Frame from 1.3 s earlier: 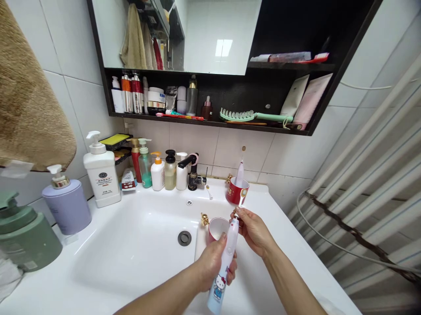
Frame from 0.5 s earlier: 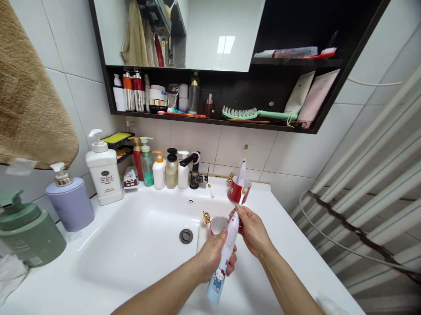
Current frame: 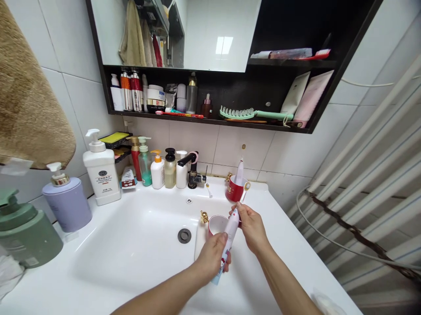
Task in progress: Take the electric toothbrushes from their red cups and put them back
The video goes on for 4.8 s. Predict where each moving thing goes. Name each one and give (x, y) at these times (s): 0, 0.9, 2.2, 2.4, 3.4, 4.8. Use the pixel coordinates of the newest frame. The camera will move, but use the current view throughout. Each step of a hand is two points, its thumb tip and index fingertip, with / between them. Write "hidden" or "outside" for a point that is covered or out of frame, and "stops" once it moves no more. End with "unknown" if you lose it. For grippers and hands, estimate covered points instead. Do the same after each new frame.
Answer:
Hello Kitty electric toothbrush: (226, 248) (226, 247) (264, 201) (276, 194) (271, 184) (268, 183)
pink-and-blue electric toothbrush: (239, 175) (239, 175) (239, 175) (239, 175) (239, 175) (227, 243)
red cup with gold ornament: (217, 228) (217, 228) (259, 224) (271, 213) (265, 198) (265, 198)
red cup with gold ornament: (236, 189) (236, 189) (236, 189) (236, 189) (242, 191) (223, 233)
white toothbrush head with yellow bristles: (243, 195) (240, 193) (274, 170) (286, 164) (278, 160) (276, 159)
white toothbrush head with yellow bristles: (243, 153) (243, 153) (243, 153) (243, 153) (243, 153) (246, 193)
left hand: (226, 231)/(230, 247) (223, 227)/(232, 247) (260, 228)/(263, 225) (273, 215)/(274, 212) (244, 192)/(243, 185) (226, 229)/(233, 247)
right hand: (237, 204)/(231, 207) (238, 203)/(228, 208) (263, 194)/(259, 194) (275, 184)/(271, 187) (273, 174)/(272, 172) (242, 204)/(234, 201)

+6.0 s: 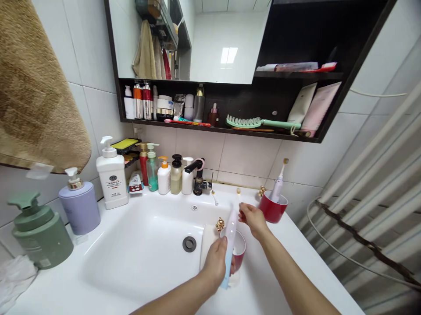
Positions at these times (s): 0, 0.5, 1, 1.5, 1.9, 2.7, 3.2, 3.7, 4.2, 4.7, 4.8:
pink-and-blue electric toothbrush: (230, 249) (223, 240) (228, 247) (241, 265) (240, 266) (235, 264) (244, 221) (248, 208) (253, 183) (249, 183) (249, 183)
red cup with gold ornament: (236, 250) (236, 250) (236, 250) (236, 250) (236, 250) (236, 250) (233, 252) (243, 226) (250, 199) (247, 200) (247, 200)
white toothbrush head with yellow bristles: (239, 199) (220, 197) stops
white toothbrush head with yellow bristles: (214, 197) (214, 197) (233, 195) (261, 209) (259, 206) (249, 202) (268, 184) (258, 180) (258, 161) (254, 161) (254, 161)
left hand: (225, 234)/(233, 249) (219, 227)/(228, 238) (225, 232)/(232, 245) (239, 249)/(244, 266) (239, 248)/(243, 267) (233, 238)/(242, 257) (232, 255)/(232, 241) (241, 229)/(244, 227) (249, 199)/(252, 198) (247, 197)/(245, 183) (251, 192)/(242, 172)
right hand: (240, 204)/(241, 206) (221, 198)/(221, 199) (229, 201)/(227, 201) (257, 210)/(256, 214) (255, 210)/(255, 217) (245, 212)/(241, 221) (242, 214)/(241, 215) (246, 206)/(244, 211) (251, 183)/(250, 185) (258, 187)/(263, 176) (263, 188)/(272, 172)

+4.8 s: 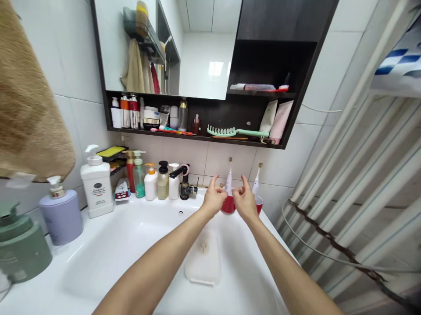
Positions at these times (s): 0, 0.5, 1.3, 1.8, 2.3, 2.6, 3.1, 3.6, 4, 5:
Hello Kitty electric toothbrush: (255, 188) (255, 188) (255, 188) (227, 221) (200, 216) (200, 241) (205, 268) (210, 268) (211, 271) (210, 274)
red cup with gold ornament: (258, 205) (256, 207) (252, 211) (228, 247) (205, 245) (206, 246) (202, 236) stops
white toothbrush head with yellow bristles: (259, 171) (259, 171) (259, 171) (224, 190) (191, 178) (186, 188) (222, 208) (229, 212) (228, 212) (231, 214)
left hand: (226, 193)/(219, 176) (223, 178)/(231, 181) (217, 231)/(219, 249) (220, 230)/(217, 228) (203, 206)/(199, 203) (199, 217)/(197, 212) (208, 236)/(218, 250) (212, 240)/(217, 256) (211, 239)/(218, 257) (210, 238)/(218, 261)
right hand: (236, 189)/(244, 175) (260, 189)/(250, 182) (252, 210)/(253, 209) (230, 250)/(232, 251) (209, 249)/(209, 250) (212, 253)/(208, 248) (218, 216)/(213, 220) (225, 216)/(221, 220) stops

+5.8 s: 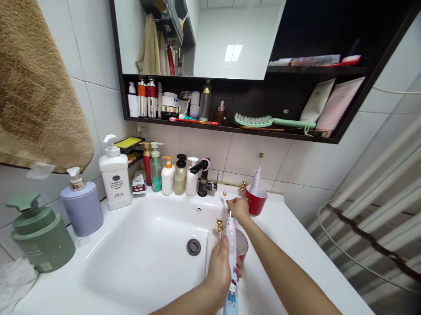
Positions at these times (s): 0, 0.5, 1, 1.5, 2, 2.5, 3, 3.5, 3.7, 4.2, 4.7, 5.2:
Hello Kitty electric toothbrush: (232, 267) (231, 258) (246, 288) (247, 293) (245, 291) (244, 292) (243, 291) (232, 264) (233, 260) (239, 232) (289, 223) (295, 199)
red cup with gold ornament: (239, 247) (239, 247) (239, 247) (239, 247) (239, 247) (239, 247) (239, 247) (239, 247) (239, 247) (235, 256) (285, 250) (291, 218)
white toothbrush head with yellow bristles: (226, 198) (225, 196) (270, 223) (270, 223) (266, 221) (264, 221) (261, 219) (241, 203) (245, 200) (245, 198) (297, 185) (302, 172)
left hand: (224, 232)/(237, 249) (220, 227)/(236, 242) (247, 260)/(253, 277) (250, 260)/(254, 280) (245, 252)/(256, 276) (246, 254)/(253, 275) (245, 250)/(252, 271) (231, 235)/(242, 245) (230, 234)/(238, 236) (230, 266)/(236, 260) (281, 254)/(284, 250) (290, 218)/(293, 217)
right hand: (227, 201)/(227, 204) (226, 201)/(225, 200) (267, 225)/(265, 228) (265, 229)/(264, 237) (261, 229)/(258, 239) (258, 230)/(257, 241) (257, 228)/(254, 240) (235, 249)/(230, 229) (236, 243)/(232, 232) (237, 232)/(236, 229) (285, 221)/(280, 218) (292, 197)/(287, 200)

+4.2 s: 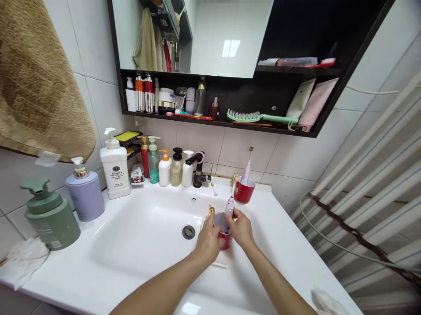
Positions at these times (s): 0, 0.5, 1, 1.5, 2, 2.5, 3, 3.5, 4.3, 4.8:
Hello Kitty electric toothbrush: (228, 214) (269, 205) (277, 187) (272, 184) stops
pink-and-blue electric toothbrush: (245, 175) (245, 175) (245, 175) (247, 175) (229, 214) (240, 210) (233, 246) stops
red cup with gold ornament: (223, 232) (264, 225) (273, 203) (268, 200) stops
red cup with gold ornament: (243, 191) (243, 191) (243, 191) (247, 191) (235, 235) (232, 240) (228, 226) stops
white toothbrush head with yellow bristles: (234, 186) (277, 173) (284, 163) (277, 162) stops
white toothbrush head with yellow bristles: (251, 155) (251, 155) (251, 155) (253, 155) (234, 184) (260, 173) (249, 193) (252, 195) (253, 197) (255, 198)
left hand: (219, 242)/(224, 237) (261, 230)/(264, 227) (272, 202)/(275, 202) (247, 194)/(249, 190) (232, 240)/(234, 234) (228, 228)/(226, 220) (230, 222)/(241, 239) (232, 223)/(243, 243) (234, 225)/(242, 245) (235, 226)/(240, 244)
right hand: (226, 214)/(226, 212) (266, 203)/(263, 201) (276, 185)/(272, 188) (276, 181)/(276, 180) (233, 209)/(230, 208) (245, 202)/(240, 200) (247, 200)/(240, 201) (248, 200)/(245, 204) stops

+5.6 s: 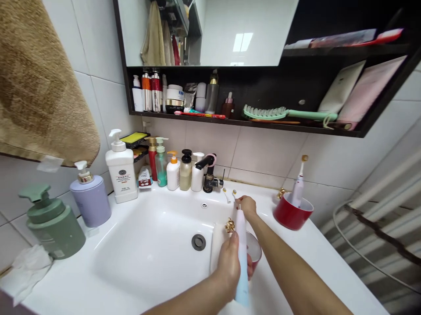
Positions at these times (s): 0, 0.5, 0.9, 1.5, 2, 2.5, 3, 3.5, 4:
pink-and-blue electric toothbrush: (241, 257) (242, 258) (258, 284) (262, 291) (261, 291) (261, 288) (260, 285) stops
white toothbrush head with yellow bristles: (226, 195) (225, 194) (281, 218) (284, 214) (284, 215) (285, 213) (283, 213) stops
left hand: (232, 228)/(245, 242) (234, 229)/(246, 243) (256, 252)/(266, 276) (255, 252)/(273, 283) (254, 250)/(275, 285) (255, 250)/(271, 280) (255, 250)/(270, 276) (254, 248)/(268, 274) (254, 246)/(271, 277)
right hand: (236, 200)/(237, 203) (229, 200)/(227, 198) (277, 218)/(275, 220) (280, 219)/(277, 224) (280, 219)/(279, 226) (278, 220)/(277, 226) (277, 219)/(274, 226) (273, 219)/(269, 227) (276, 219)/(270, 228)

